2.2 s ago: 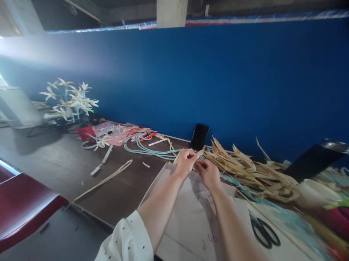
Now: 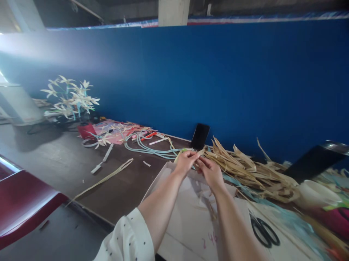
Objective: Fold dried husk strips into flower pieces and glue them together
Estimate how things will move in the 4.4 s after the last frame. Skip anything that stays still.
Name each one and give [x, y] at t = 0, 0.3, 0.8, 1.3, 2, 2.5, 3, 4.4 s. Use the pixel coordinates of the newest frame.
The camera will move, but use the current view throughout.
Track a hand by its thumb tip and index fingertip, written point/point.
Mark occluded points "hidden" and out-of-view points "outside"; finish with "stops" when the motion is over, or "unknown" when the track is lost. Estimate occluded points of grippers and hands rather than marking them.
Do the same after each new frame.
right hand: [198, 160]/[196, 157] [199, 160]/[197, 162] [197, 160]/[198, 164] [194, 162]/[202, 152] [200, 160]/[198, 161] [197, 161]/[196, 162] stops

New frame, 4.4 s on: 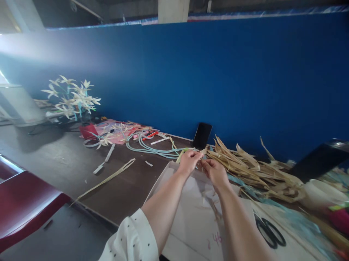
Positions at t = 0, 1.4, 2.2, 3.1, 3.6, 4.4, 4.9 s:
left hand: [201, 153]/[202, 157] [209, 163]/[208, 163] [207, 163]/[206, 164] [207, 164]/[206, 166] [208, 165]/[208, 167] [205, 161]/[205, 159] [203, 162]/[204, 160]
right hand: [201, 160]/[200, 164] [209, 157]/[208, 158] [211, 156]/[209, 157] [210, 157]/[209, 158] [210, 158]/[209, 160] [213, 155]/[215, 153] [223, 149]/[224, 154]

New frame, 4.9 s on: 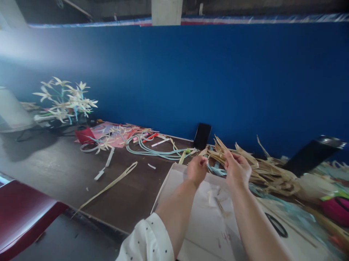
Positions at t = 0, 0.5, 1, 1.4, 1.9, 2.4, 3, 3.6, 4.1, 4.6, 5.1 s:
pale husk petal strip: [210, 196] [210, 196] [210, 196] [218, 189] [218, 168] [212, 159] [211, 159] [215, 158] [224, 158] [222, 158] [221, 159]
right hand: [226, 149]/[228, 154] [223, 175]/[221, 177] [218, 188]/[213, 191] [219, 188]/[216, 190] [220, 170]/[218, 169] [213, 160]/[210, 160] [211, 160]/[210, 158] [214, 160]/[213, 160] [221, 158]/[219, 159] [220, 158]/[219, 159] [219, 159]/[218, 161]

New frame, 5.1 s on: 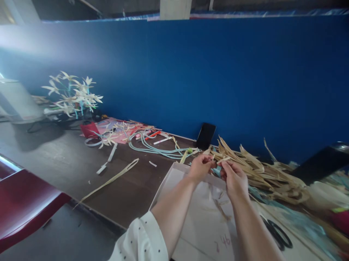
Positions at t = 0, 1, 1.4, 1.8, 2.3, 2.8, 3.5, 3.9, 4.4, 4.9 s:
small folded husk piece: [212, 158] [218, 163] stops
left hand: [215, 162]/[213, 159] [218, 165]/[217, 165] [220, 163]/[218, 162] [221, 163]/[219, 164] stops

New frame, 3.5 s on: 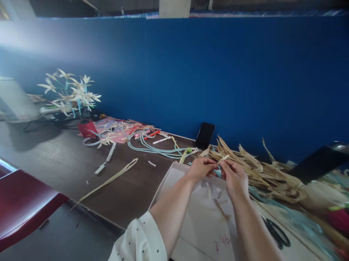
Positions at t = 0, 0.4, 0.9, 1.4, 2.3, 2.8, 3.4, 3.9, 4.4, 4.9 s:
pale husk petal strip: [223, 159] [224, 159] [223, 159] [223, 159] [222, 163] [222, 168] [219, 157] [218, 158] [240, 159] [225, 175]
left hand: [220, 165]/[218, 166] [218, 164]/[218, 163] [219, 165]/[218, 164] [220, 165]/[218, 164] [221, 168]/[218, 167] [221, 171]/[220, 170] [218, 162]/[215, 162] [216, 163]/[214, 163] [215, 182]/[215, 184] [207, 187]/[208, 188]
right hand: [221, 160]/[221, 161] [222, 161]/[222, 161] [221, 161]/[221, 162] [221, 161]/[220, 163] [222, 162]/[224, 167] [223, 163]/[227, 168] [224, 163]/[223, 162] [223, 160]/[222, 162] [237, 157]/[237, 160] [223, 175]/[224, 180]

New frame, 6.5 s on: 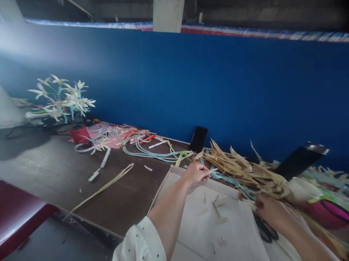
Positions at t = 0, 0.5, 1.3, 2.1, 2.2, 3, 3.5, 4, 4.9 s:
pale husk petal strip: [213, 170] [207, 166] [213, 166] stops
thin wooden glue stick: [248, 201] [232, 184] [209, 161] [208, 162] [209, 162] [212, 160] [210, 162] [208, 162] [218, 161]
left hand: [212, 171]/[211, 173] [207, 167]/[205, 169] [212, 167]/[210, 170] [213, 168]/[212, 170] [213, 168]/[211, 169] [210, 166]/[211, 166] [214, 166]/[211, 167] [212, 167]/[211, 171] [208, 169]/[209, 171]

